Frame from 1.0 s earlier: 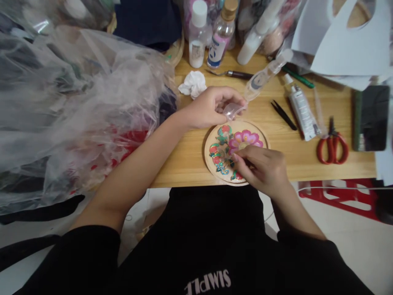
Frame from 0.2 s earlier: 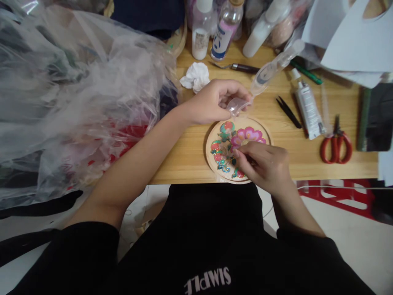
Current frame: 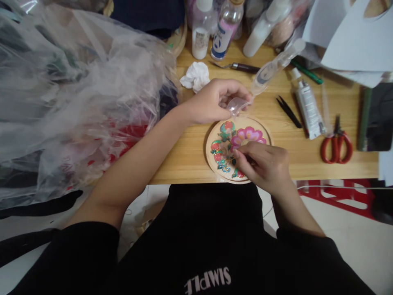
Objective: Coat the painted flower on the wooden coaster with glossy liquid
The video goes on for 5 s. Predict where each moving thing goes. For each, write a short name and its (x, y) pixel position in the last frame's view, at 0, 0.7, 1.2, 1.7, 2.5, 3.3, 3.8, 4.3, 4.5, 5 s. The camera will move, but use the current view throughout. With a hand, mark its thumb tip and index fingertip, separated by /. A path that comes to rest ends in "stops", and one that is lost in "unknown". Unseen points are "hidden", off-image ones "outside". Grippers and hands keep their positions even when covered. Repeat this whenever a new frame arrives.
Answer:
thin applicator stick: (233, 147) (233, 148) (247, 146) (253, 116) (244, 150) (235, 149) stops
right hand: (234, 152)/(235, 157) (235, 152)/(236, 158) (249, 147)/(248, 155) (260, 108)/(257, 118) (248, 150)/(247, 158) (238, 152)/(238, 157) stops

